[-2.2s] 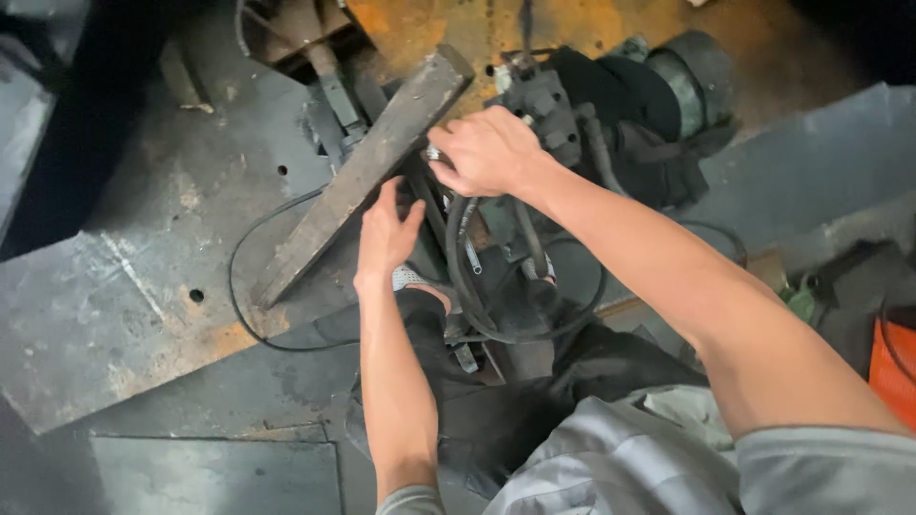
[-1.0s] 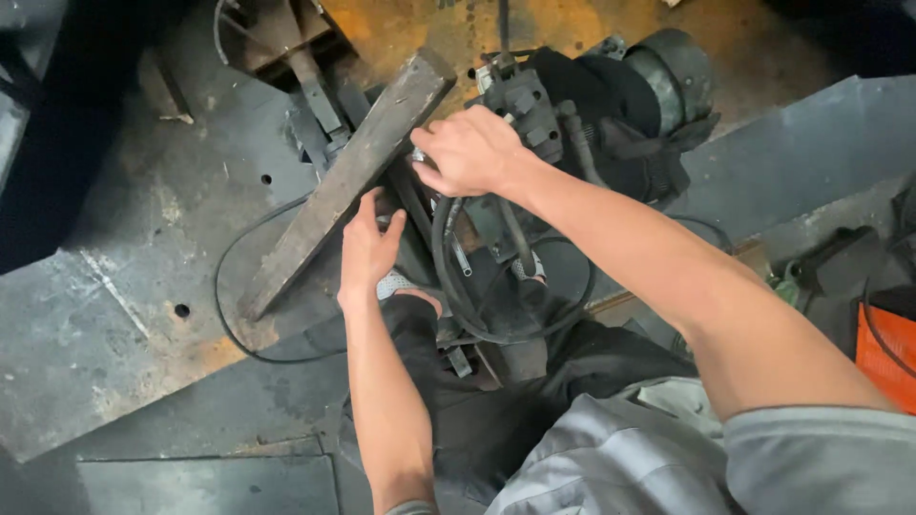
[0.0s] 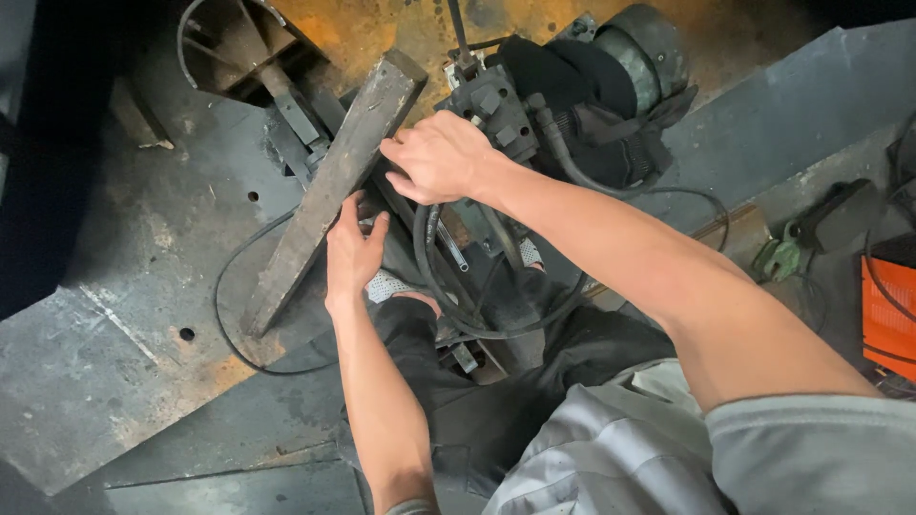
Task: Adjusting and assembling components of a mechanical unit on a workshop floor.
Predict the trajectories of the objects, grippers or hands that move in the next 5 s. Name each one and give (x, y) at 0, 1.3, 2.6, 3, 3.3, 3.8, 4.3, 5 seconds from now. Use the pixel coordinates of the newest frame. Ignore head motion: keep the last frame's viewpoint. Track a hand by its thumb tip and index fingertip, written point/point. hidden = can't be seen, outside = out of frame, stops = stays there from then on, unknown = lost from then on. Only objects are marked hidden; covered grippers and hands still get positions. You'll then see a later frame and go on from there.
left hand: (385, 217)/(363, 195) (390, 219)/(370, 195) (380, 207)/(355, 188) (377, 206)/(353, 185) (371, 207)/(350, 185) (370, 207)/(351, 184) (373, 198)/(352, 175) (373, 178)/(347, 170)
right hand: (393, 174)/(395, 148) (390, 176)/(403, 156) (399, 160)/(416, 135) (401, 157)/(418, 134) (401, 160)/(422, 135) (402, 162)/(422, 138) (406, 155)/(427, 127) (395, 137)/(403, 113)

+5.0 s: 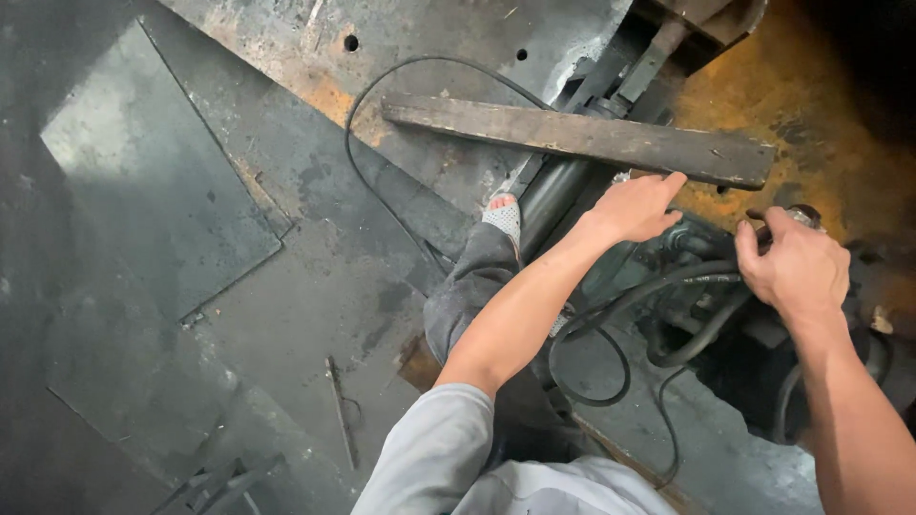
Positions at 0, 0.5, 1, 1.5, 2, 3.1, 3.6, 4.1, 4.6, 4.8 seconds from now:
right hand: (748, 228)/(770, 225) (760, 224)/(784, 229) (765, 226)/(791, 236) (769, 224)/(798, 236) (769, 230)/(796, 237) (765, 232)/(794, 243) (761, 231)/(792, 245) (763, 225)/(789, 242) (765, 227)/(788, 239) (762, 227)/(789, 235)

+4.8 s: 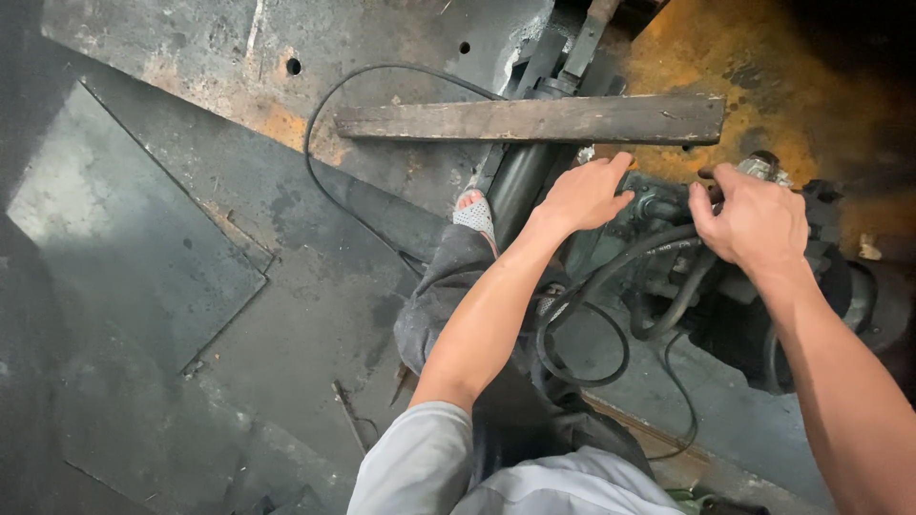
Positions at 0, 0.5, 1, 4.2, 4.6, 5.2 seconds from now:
left hand: (625, 196)/(619, 165) (625, 196)/(620, 164) (621, 192)/(613, 167) (653, 196)/(653, 163) (647, 193)/(643, 164) (663, 201)/(654, 175)

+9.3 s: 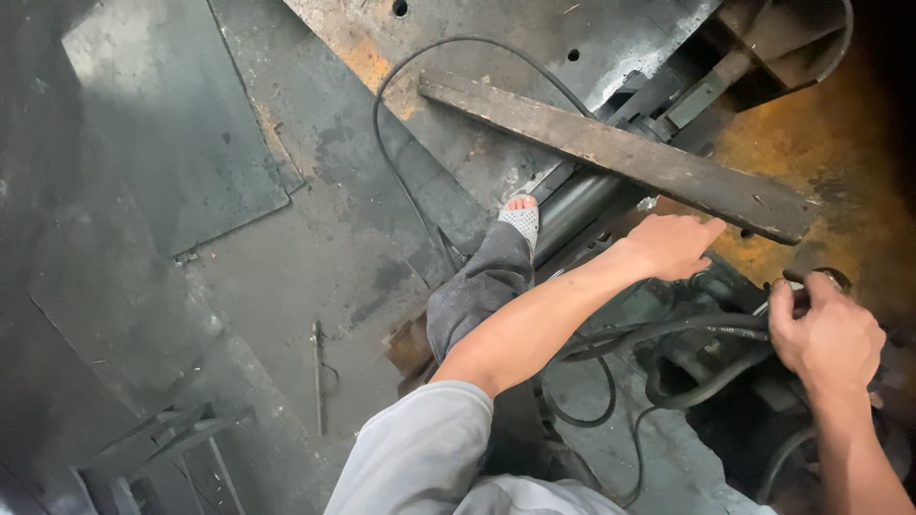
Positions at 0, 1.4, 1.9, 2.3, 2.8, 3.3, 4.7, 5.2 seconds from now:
left hand: (699, 261)/(703, 234) (690, 264)/(695, 235) (684, 261)/(690, 230) (692, 261)/(702, 230) (693, 257)/(698, 228) (694, 259)/(703, 226) (680, 268)/(692, 240) (681, 265)/(692, 236)
right hand: (785, 287)/(808, 298) (762, 279)/(780, 295) (762, 284)/(782, 296) (766, 283)/(783, 294) (779, 285)/(795, 300) (777, 284)/(792, 297) (754, 273)/(776, 283) (753, 275)/(773, 287)

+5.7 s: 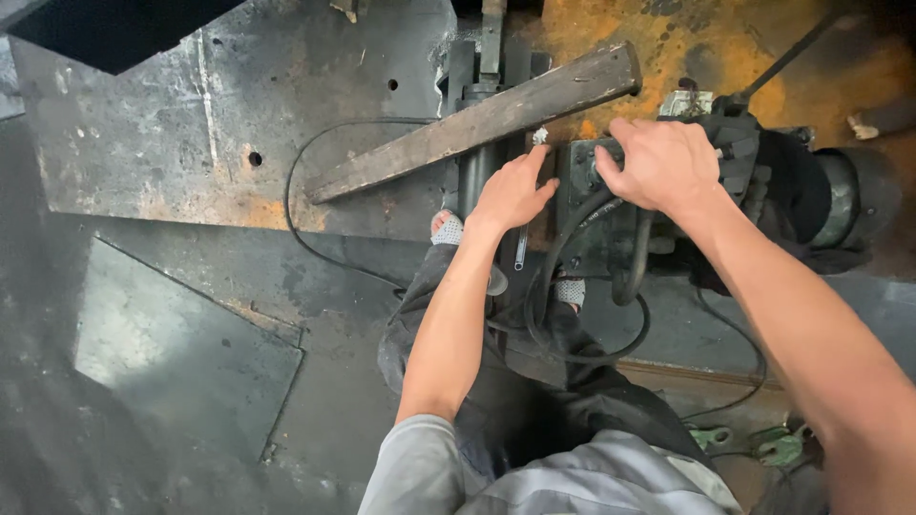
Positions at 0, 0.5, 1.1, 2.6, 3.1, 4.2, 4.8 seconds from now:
left hand: (550, 183)/(545, 151) (552, 183)/(548, 152) (560, 187)/(548, 163) (548, 195)/(540, 160) (547, 195)/(540, 158) (539, 201)/(533, 169) (558, 168)/(569, 136)
right hand: (602, 153)/(631, 145) (607, 153)/(635, 143) (619, 149)/(650, 143) (608, 166)/(636, 160) (603, 159)/(628, 149) (579, 163)/(605, 155) (561, 163)/(576, 169)

